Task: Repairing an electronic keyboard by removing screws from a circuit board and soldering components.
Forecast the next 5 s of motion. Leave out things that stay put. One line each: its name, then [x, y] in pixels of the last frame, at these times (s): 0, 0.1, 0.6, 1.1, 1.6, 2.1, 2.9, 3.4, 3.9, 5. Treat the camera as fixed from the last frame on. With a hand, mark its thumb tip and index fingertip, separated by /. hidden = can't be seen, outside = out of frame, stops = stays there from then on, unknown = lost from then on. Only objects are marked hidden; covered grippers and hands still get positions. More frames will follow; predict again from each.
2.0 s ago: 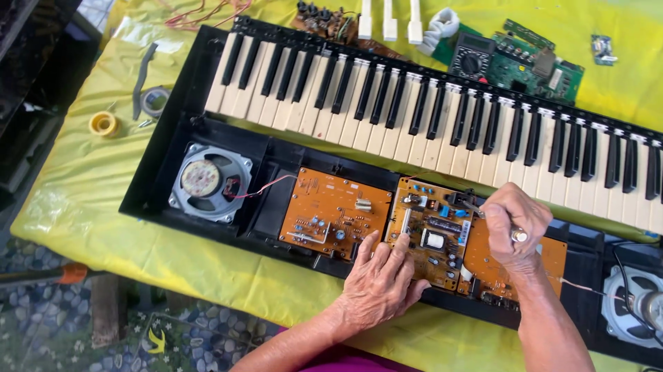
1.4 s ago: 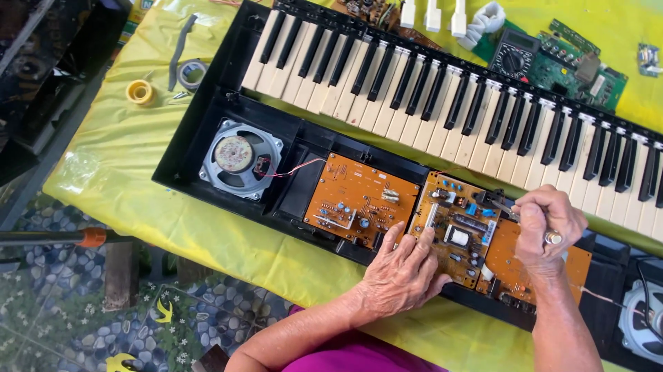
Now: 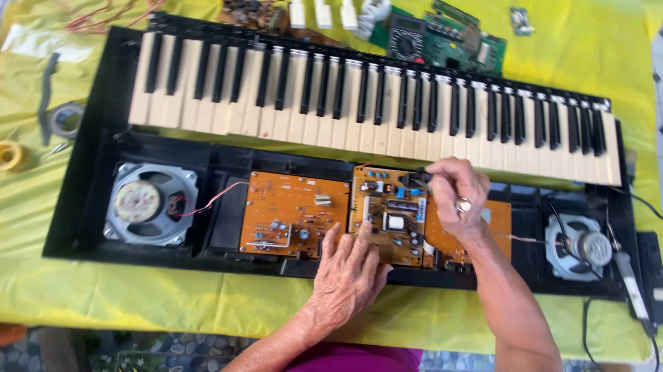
orange and green power circuit board: [390, 215] [390, 215] [390, 215] [390, 215] [389, 217] [394, 217] [401, 217] [411, 189] [405, 178] [398, 212]
slim clear-handled screwdriver: [435, 178] [434, 179] [434, 174] [475, 176] [454, 176] [456, 182] [467, 183] [490, 181] hidden hidden
left hand: [390, 262]/[371, 250] [388, 263]/[370, 246] [405, 239]/[407, 182] [398, 239]/[403, 178] [377, 237]/[395, 184] [382, 233]/[403, 186] [385, 233]/[403, 186] [406, 213]/[393, 152] [398, 204]/[377, 146] [400, 229]/[398, 185]
right hand: [438, 174]/[432, 171] [438, 174]/[431, 170] [441, 165]/[433, 160] [493, 144]/[486, 144] [459, 142]/[453, 148] [463, 143]/[456, 148] [472, 143]/[461, 151] [507, 151]/[488, 147] [453, 186]/[430, 152] [394, 236]/[408, 148]

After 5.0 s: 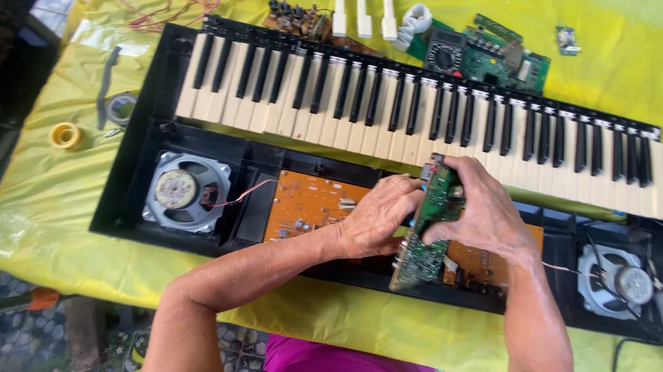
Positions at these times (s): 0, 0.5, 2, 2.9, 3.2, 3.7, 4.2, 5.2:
orange and green power circuit board: [425, 225] [430, 225] [416, 231] [408, 234] [411, 235] [409, 227] stops
slim clear-handled screwdriver: hidden hidden [511, 211] [496, 211] [509, 211] hidden hidden hidden
left hand: [426, 243]/[429, 198] [406, 204]/[435, 207] [401, 195]/[415, 175] [390, 213]/[395, 175] [388, 209]/[393, 176] [390, 205]/[395, 175] stops
right hand: [419, 249]/[441, 162] [425, 218]/[451, 172] [416, 202]/[428, 185] [411, 202]/[423, 187] [420, 198]/[433, 186] [591, 244]/[607, 233] [660, 311]/outside outside

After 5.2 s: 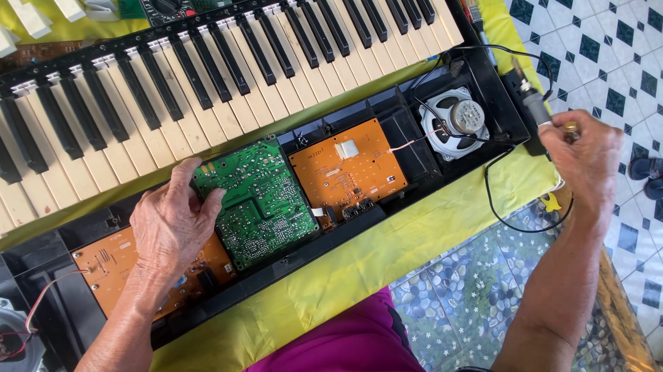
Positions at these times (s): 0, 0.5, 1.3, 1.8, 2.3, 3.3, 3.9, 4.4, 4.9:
slim clear-handled screwdriver: hidden hidden [541, 188] [515, 123] [501, 110] [466, 110] stops
white and grey soldering iron: [538, 111] [455, 166] [303, 240] [276, 231] [272, 233] [299, 213] [321, 265] [281, 222] [277, 168]
left hand: [216, 193]/[195, 164] [216, 187]/[194, 166] [290, 233]/[275, 213] [253, 235]/[243, 206] [251, 236]/[242, 210] [273, 232]/[268, 201] [304, 258]/[309, 227] [263, 227]/[257, 193] [222, 186]/[222, 170]
right hand: [548, 127]/[552, 123] [462, 181]/[468, 160] [610, 197]/[579, 184] [520, 131]/[521, 128] [519, 125]/[506, 120] [356, 269]/[354, 241] [289, 290]/[250, 178] [259, 233]/[212, 147] [223, 200]/[226, 164]

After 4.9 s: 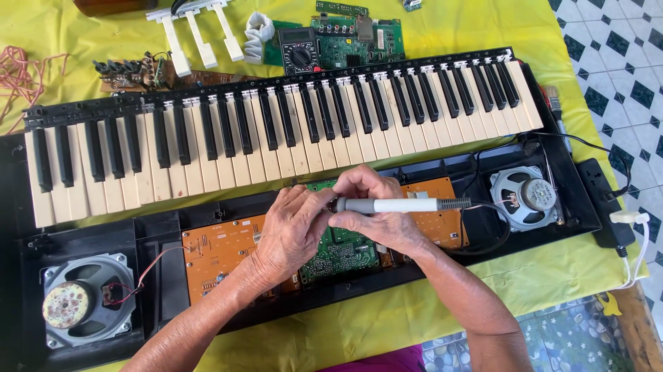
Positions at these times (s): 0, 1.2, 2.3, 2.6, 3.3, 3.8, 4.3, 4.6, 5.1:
white and grey soldering iron: [394, 206] [377, 173] [373, 192] [373, 198] stops
left hand: [329, 208]/[333, 196] [302, 197]/[305, 198] [313, 201]/[304, 186] [311, 200]/[302, 186] [300, 194]/[296, 182] [292, 192]/[291, 184] [285, 192]/[292, 185] stops
right hand: [330, 220]/[337, 192] [330, 187]/[335, 175] [329, 192]/[336, 183] [326, 200]/[332, 188] stops

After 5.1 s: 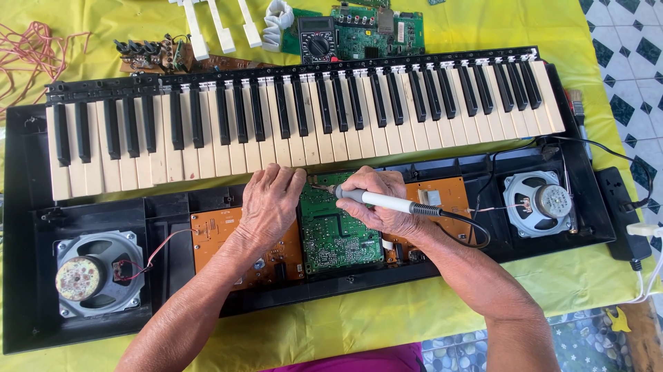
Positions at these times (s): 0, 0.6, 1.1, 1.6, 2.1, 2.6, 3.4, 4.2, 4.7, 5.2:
white and grey soldering iron: [379, 199] [379, 200] [380, 200] [380, 199] [380, 199] [380, 197] [384, 196] [385, 193] stops
right hand: [335, 198]/[342, 187] [335, 197]/[342, 187] [335, 198]/[343, 186] [337, 197]/[342, 188] [336, 197]/[343, 187] [339, 193]/[345, 183] [342, 191]/[348, 184] [345, 188]/[352, 177] [344, 188]/[352, 177] [340, 190]/[349, 181]

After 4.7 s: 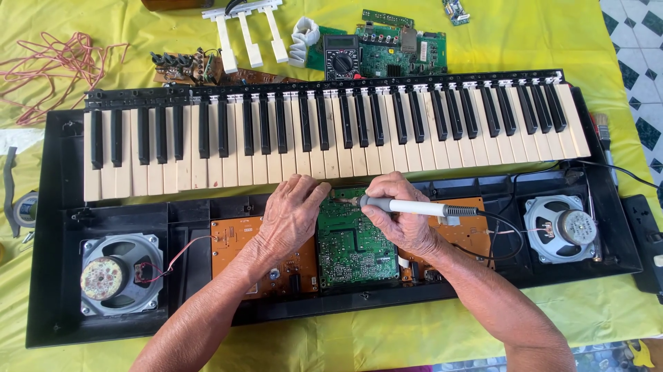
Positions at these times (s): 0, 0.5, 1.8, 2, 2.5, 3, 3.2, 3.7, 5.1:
white and grey soldering iron: [408, 207] [407, 208] [416, 228] [416, 229] [416, 232] [416, 229] [415, 230] [431, 220] [433, 217]
left hand: [317, 196]/[328, 189] [316, 198]/[328, 190] [315, 199]/[328, 192] [316, 200]/[328, 192] [319, 200]/[328, 191] [320, 201]/[328, 191] [324, 203]/[329, 191] [334, 212]/[332, 189] [333, 211]/[333, 189]
right hand: [365, 204]/[373, 194] [361, 206]/[370, 198] [366, 203]/[376, 199] [365, 204]/[374, 199] [366, 205]/[378, 206] [367, 203]/[381, 209] [366, 204]/[381, 211] [381, 196]/[392, 210] [384, 193]/[396, 208]

